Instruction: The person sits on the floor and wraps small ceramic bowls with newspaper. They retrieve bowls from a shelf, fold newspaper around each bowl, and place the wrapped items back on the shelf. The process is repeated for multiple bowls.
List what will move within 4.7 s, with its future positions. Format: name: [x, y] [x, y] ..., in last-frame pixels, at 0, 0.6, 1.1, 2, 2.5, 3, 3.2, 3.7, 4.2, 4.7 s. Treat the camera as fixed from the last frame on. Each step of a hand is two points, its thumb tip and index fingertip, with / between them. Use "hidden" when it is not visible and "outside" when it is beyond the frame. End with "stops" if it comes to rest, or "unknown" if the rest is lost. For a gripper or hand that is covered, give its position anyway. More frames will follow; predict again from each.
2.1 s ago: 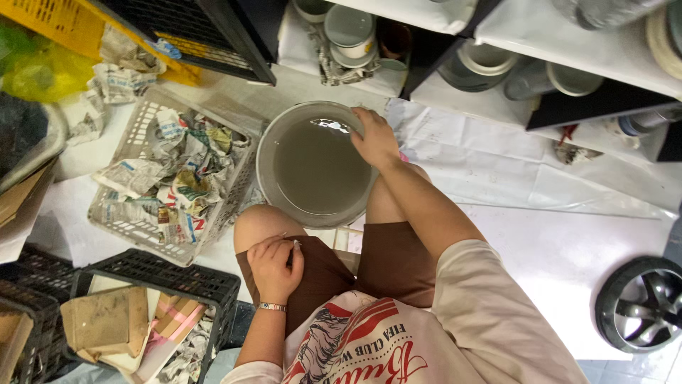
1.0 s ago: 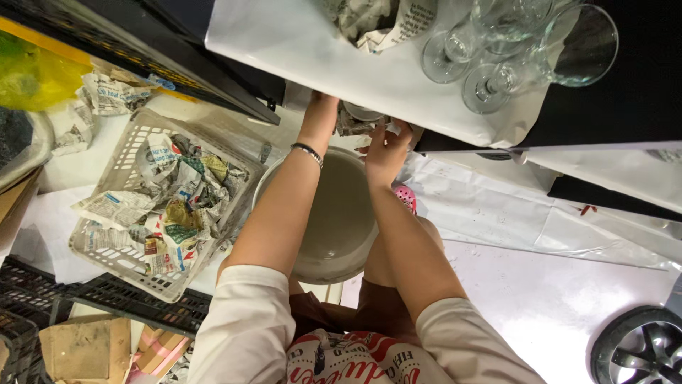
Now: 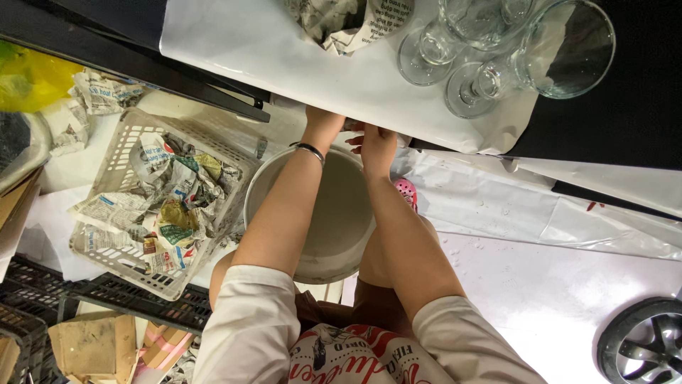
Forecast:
stack of white ceramic bowls: hidden hidden hidden [315, 113] [322, 113] [320, 112] [320, 111] [343, 97] [347, 97] [351, 98]
newspaper sheet with blue print: hidden hidden hidden [362, 124] [360, 122] [359, 121] [366, 125] [398, 148] [365, 141] [356, 155]
left hand: [349, 87]/[344, 82] [357, 97]/[356, 99] [348, 92]/[353, 98] [308, 105]/[313, 94] [316, 106]/[306, 90] [315, 102]/[303, 90] [315, 100]/[302, 89] [342, 71]/[323, 55] [332, 72]/[325, 67] [333, 71]/[325, 74]
right hand: [371, 116]/[361, 120] [375, 117]/[362, 123] [373, 121]/[355, 127] [391, 111]/[393, 114] [373, 113]/[370, 115] [379, 114]/[372, 113] [380, 125]/[375, 134] [411, 190]/[403, 193] [387, 181]/[382, 184] [373, 190]/[369, 193]

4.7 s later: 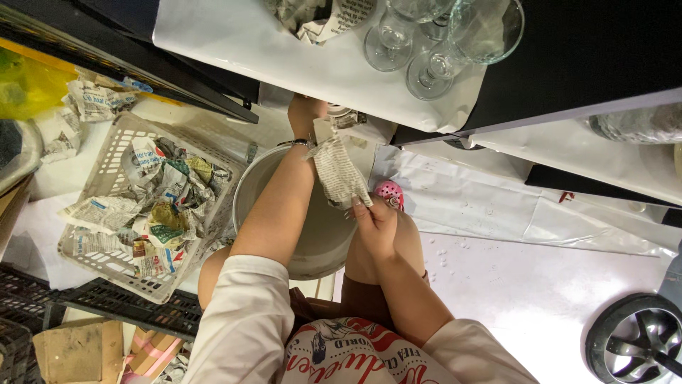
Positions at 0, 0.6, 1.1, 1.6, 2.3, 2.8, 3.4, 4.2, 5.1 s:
newspaper sheet with blue print: [340, 165] [336, 161] [332, 211] [299, 304] [309, 317] [333, 353] [332, 351] [381, 333] [403, 306]
left hand: [321, 85]/[314, 88] [310, 79]/[300, 77] [298, 219]/[305, 199] [288, 311]/[301, 300] [298, 370]/[307, 355] outside [255, 333]/[266, 323] [336, 356]/[340, 337] [398, 369]/[411, 326]
right hand: [356, 200]/[353, 202] [360, 195]/[353, 197] [366, 213]/[357, 209] [328, 349]/[330, 303] [352, 323]/[337, 303] [384, 321]/[368, 295] outside [406, 360]/[402, 347] [432, 370]/[419, 352]

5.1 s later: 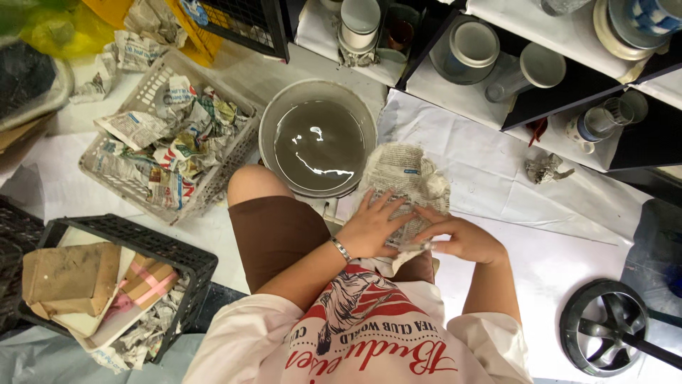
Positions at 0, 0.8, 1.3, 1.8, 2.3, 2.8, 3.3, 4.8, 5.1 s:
newspaper sheet with blue print: [405, 194] [401, 192] [395, 191] [398, 191] [397, 193] [397, 190] [411, 171] [407, 175] [400, 168]
small white ceramic bowl: [542, 65] [542, 65] [542, 65] [542, 65] [550, 68] [523, 84] [411, 183] [413, 188] [412, 188]
left hand: [394, 257]/[410, 214] [407, 244]/[418, 212] [408, 245]/[418, 211] [398, 244]/[418, 210] [401, 250]/[417, 213] [403, 245]/[419, 215] [406, 247]/[407, 235] [398, 208]/[419, 185] [405, 215]/[418, 188]
right hand: [428, 246]/[416, 237] [459, 165]/[461, 151] [553, 78]/[508, 90] [514, 64]/[476, 80] [551, 85]/[525, 83] [520, 99]/[508, 101] [424, 192]/[415, 190] [456, 218]/[463, 200] [442, 222]/[450, 206]

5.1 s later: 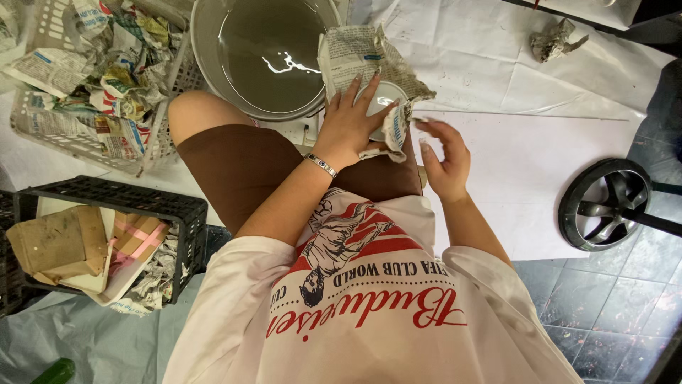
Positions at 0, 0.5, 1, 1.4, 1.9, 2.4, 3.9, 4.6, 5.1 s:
newspaper sheet with blue print: [370, 83] [372, 86] [382, 83] [372, 88] [277, 106] [153, 193] [213, 160] [213, 161] [207, 157]
small white ceramic bowl: [383, 108] [385, 109] [388, 111] [390, 113] [298, 130] [186, 211] hidden hidden [217, 190]
left hand: [383, 141]/[394, 105] [380, 158]/[394, 82] [392, 149]/[384, 77] [393, 136]/[387, 77] [306, 153]/[280, 109] [194, 224]/[163, 194] [235, 197]/[209, 158] [219, 179]/[216, 152] [200, 207]/[170, 187]
right hand: [424, 143]/[433, 122] [398, 149]/[387, 124] [383, 173]/[395, 99] [400, 111]/[419, 92] [315, 119]/[324, 90] [213, 191]/[203, 163] [258, 152]/[270, 148] [268, 207]/[242, 193] [265, 204]/[226, 201]

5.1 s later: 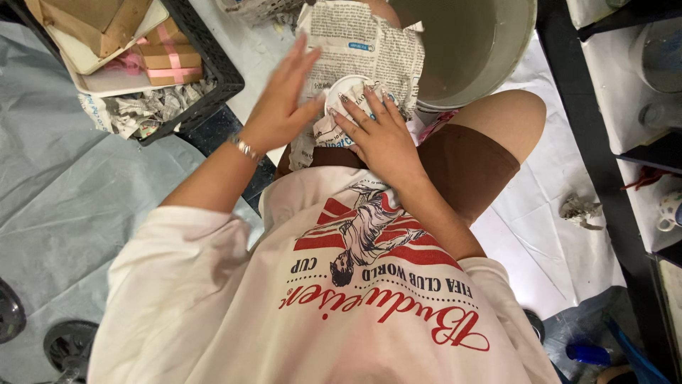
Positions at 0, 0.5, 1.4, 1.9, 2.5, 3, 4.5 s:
left hand: [323, 98]/[317, 57] [319, 134]/[322, 137] [316, 138]/[330, 142] [342, 136]/[335, 143] [328, 140]/[340, 121] [336, 133]/[350, 118] [339, 124]/[326, 129]
right hand: [353, 147]/[335, 114] [348, 145]/[334, 111] [344, 144]/[330, 122] [339, 152]/[340, 136] [350, 135]/[346, 114] [362, 135]/[373, 124] [356, 144]/[357, 132]

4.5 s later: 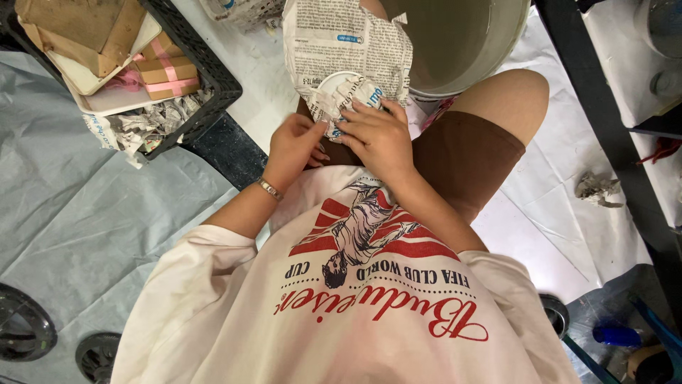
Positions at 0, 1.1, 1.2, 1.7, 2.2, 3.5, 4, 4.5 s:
newspaper sheet with blue print: [347, 62] [353, 67] [352, 65] [334, 59] [333, 60] [344, 65] [351, 71] [397, 157]
left hand: [323, 120]/[312, 127] [336, 118]/[334, 141] [336, 119]/[334, 142] [337, 118]/[334, 140] [339, 116]/[333, 140] [349, 124]/[341, 138] [349, 131]/[344, 140] [366, 207]/[371, 199]
right hand: [341, 139]/[341, 127] [378, 121]/[380, 106] [385, 104]/[378, 104] [364, 118]/[366, 92] [344, 138]/[349, 98] [354, 149]/[371, 99] [393, 137]/[407, 87] [440, 172]/[435, 149]

